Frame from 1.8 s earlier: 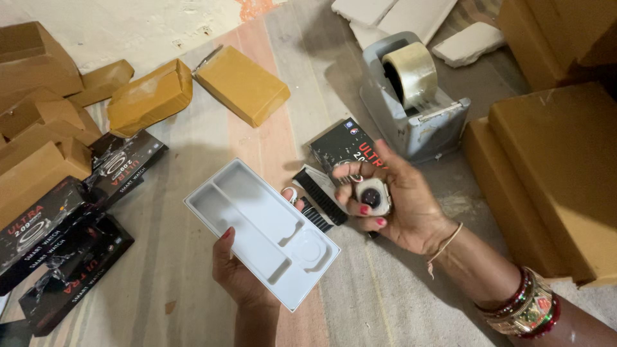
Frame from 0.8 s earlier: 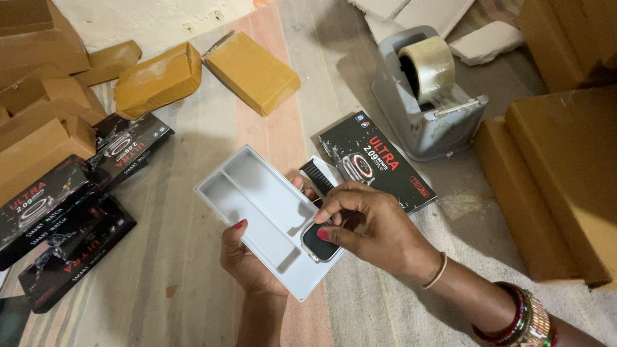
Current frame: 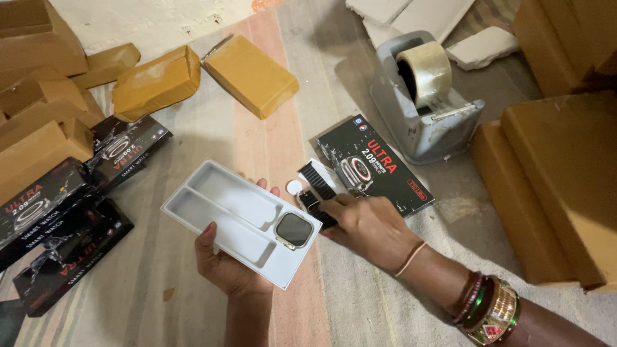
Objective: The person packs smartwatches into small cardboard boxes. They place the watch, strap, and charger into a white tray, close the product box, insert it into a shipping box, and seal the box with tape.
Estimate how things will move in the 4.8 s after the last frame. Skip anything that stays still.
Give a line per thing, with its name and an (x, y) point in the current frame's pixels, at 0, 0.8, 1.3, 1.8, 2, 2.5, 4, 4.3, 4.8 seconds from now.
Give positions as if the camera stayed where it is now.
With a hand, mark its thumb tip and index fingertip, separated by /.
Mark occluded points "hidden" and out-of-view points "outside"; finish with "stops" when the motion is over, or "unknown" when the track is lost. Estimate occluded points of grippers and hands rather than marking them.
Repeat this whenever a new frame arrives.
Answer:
white plastic tray: (242, 224) (283, 227) (288, 225) (238, 226) (247, 226) (266, 229) (233, 229) (235, 230) (281, 230)
smartwatch body: (294, 229) (329, 244) (309, 237) (290, 230) (299, 233) (313, 242) (285, 229) (286, 229) (325, 248)
long black ribbed strap: (321, 187) (289, 180) (263, 237) (222, 236) (228, 237) (245, 237) (218, 246) (217, 247) (255, 248)
black strap with buckle: (315, 207) hidden hidden (318, 206) (323, 204) (322, 186) (209, 229) (209, 230) (252, 218)
white charging cable: (295, 191) (295, 191) (295, 191) (295, 191) (295, 191) (295, 191) (295, 191) (295, 191) (322, 167)
left hand: (217, 221)/(224, 182) (239, 215)/(274, 184) (241, 219)/(279, 188) (184, 228)/(218, 184) (191, 224)/(236, 184) (209, 219)/(254, 184) (175, 232)/(208, 187) (176, 231)/(212, 187) (229, 215)/(269, 188)
right hand: (325, 233)/(325, 209) (341, 193)/(333, 189) (304, 247)/(298, 236) (320, 235)/(314, 218) (334, 228)/(332, 205) (330, 205)/(334, 197) (343, 207)/(337, 173) (310, 238)/(319, 224) (334, 202)/(325, 178)

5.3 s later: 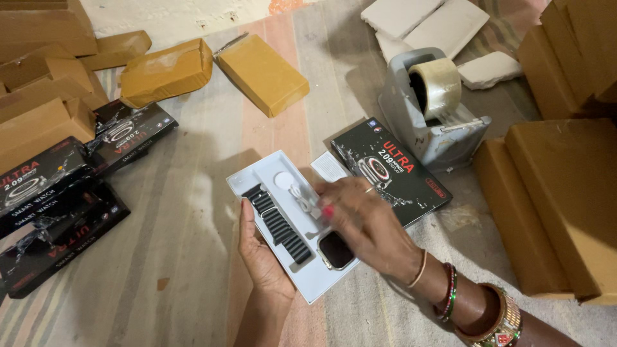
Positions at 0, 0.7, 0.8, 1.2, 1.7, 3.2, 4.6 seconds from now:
smartwatch body: (335, 251) (325, 242) (327, 241) (333, 252) (339, 245) hidden hidden
long black ribbed strap: (283, 232) (272, 232) (275, 231) (289, 232) (290, 244) hidden hidden
black strap with buckle: (267, 211) (254, 211) (256, 211) (271, 209) (271, 227) hidden hidden
white paper leaflet: (331, 170) (322, 179) (317, 174) (308, 210) (282, 212) hidden hidden
black Ultra smartwatch box: (390, 172) (390, 172) (390, 172) (390, 172) (390, 172) (278, 218) (329, 212)
left hand: (243, 202)/(273, 185) (231, 205)/(269, 178) (235, 204)/(273, 178) (249, 203)/(292, 180) (239, 208)/(280, 178) (233, 212)/(271, 188) (293, 219)/(288, 200)
right hand: (325, 211)/(319, 204) (353, 178)/(348, 159) (354, 181)/(360, 162) (335, 227)/(330, 208) (362, 189)/(380, 163) (301, 286)/(309, 204) (370, 239)/(362, 195)

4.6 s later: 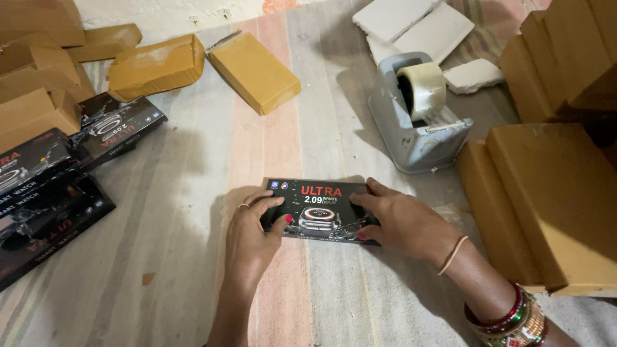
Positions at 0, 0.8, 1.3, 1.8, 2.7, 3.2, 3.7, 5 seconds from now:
black Ultra smartwatch box: (321, 210) (330, 214) (340, 206) (353, 195) (368, 152) (417, 130) (410, 138) (456, 144)
yellow cardboard shipping box: (253, 72) (253, 72) (262, 68) (271, 63) (258, 99) (329, 237) (326, 234) (323, 227)
left hand: (285, 218)/(280, 198) (271, 145)/(247, 135) (280, 97)/(265, 110) (317, 68)/(243, 84) (224, 174)/(228, 136) (321, 226)/(308, 195) (356, 235)/(336, 182) (336, 249)/(314, 176)
right hand: (360, 238)/(352, 195) (349, 220)/(361, 198) (347, 218)/(353, 199) (344, 213)/(353, 195) (377, 158)/(392, 144) (433, 136)/(456, 125) (424, 140)/(436, 135) (447, 133)/(468, 107)

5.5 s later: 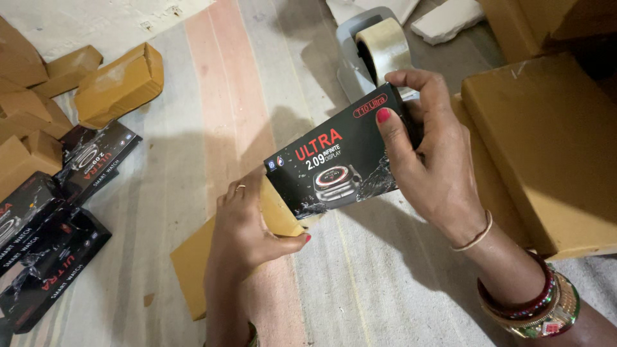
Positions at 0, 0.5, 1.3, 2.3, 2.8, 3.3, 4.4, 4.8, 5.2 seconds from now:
black Ultra smartwatch box: (337, 154) (330, 167) (308, 186) (293, 205) (293, 205) (292, 211) (300, 198) (304, 183) (298, 185)
yellow cardboard shipping box: (241, 246) (237, 247) (234, 250) (236, 249) (237, 248) (234, 248) (238, 243) (245, 227) (245, 228)
left hand: (303, 238)/(266, 164) (298, 245)/(272, 167) (304, 252)/(266, 165) (303, 256)/(269, 169) (302, 257)/(270, 168) (297, 256)/(280, 172) (307, 229)/(281, 163) (269, 261)/(245, 174) (286, 257)/(251, 162)
right hand: (383, 110)/(394, 77) (378, 118)/(383, 95) (330, 170)/(337, 141) (312, 211)/(300, 171) (313, 213)/(289, 174) (316, 245)/(284, 181) (312, 214)/(323, 220) (319, 192)/(321, 198) (312, 205)/(323, 209)

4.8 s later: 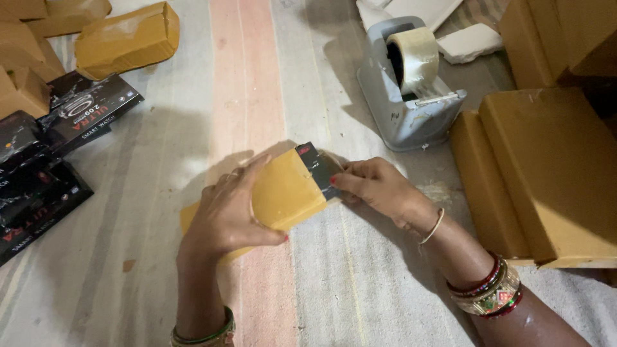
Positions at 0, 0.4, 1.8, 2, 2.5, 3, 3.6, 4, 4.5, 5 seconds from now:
black Ultra smartwatch box: (319, 171) (313, 172) (336, 163) (331, 166) (332, 163) (321, 146) (296, 167) (294, 174) stops
yellow cardboard shipping box: (258, 204) (256, 206) (271, 194) (267, 195) (280, 197) (285, 212) (283, 245) (279, 248) stops
left hand: (279, 242)/(263, 152) (297, 239)/(273, 140) (310, 232)/(286, 130) (307, 234)/(287, 130) (322, 234)/(284, 131) (344, 226)/(278, 117) (300, 207)/(279, 151) (298, 205)/(279, 163) (298, 204)/(280, 164) (297, 205)/(272, 164)
right hand: (334, 181)/(332, 188) (326, 192)/(333, 199) (341, 162)/(337, 181) (334, 172)/(333, 188) (345, 163)/(355, 165) (341, 169)/(334, 152) (316, 190)/(323, 134) (321, 174)/(315, 140) (319, 185)/(304, 167) (321, 192)/(303, 172)

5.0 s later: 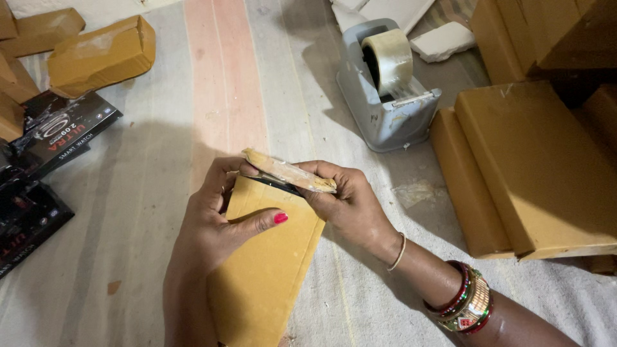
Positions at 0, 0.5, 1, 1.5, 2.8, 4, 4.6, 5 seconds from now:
black Ultra smartwatch box: (276, 183) (275, 180) (261, 146) (277, 144) hidden (252, 168) hidden hidden
yellow cardboard shipping box: (264, 258) (262, 256) (284, 226) (292, 225) (293, 237) stops
left hand: (282, 213)/(255, 174) (276, 210)/(254, 173) (255, 172)/(222, 147) (260, 165)/(244, 148) (242, 168)/(233, 169) (259, 176)/(208, 156) (278, 181)/(258, 162) (283, 182)/(253, 164)
right hand: (305, 199)/(287, 179) (304, 189)/(285, 173) (316, 171)/(292, 145) (319, 164)/(322, 142) (304, 153)/(299, 122) (280, 153)/(286, 136) (287, 146)/(292, 139) (288, 151)/(285, 143)

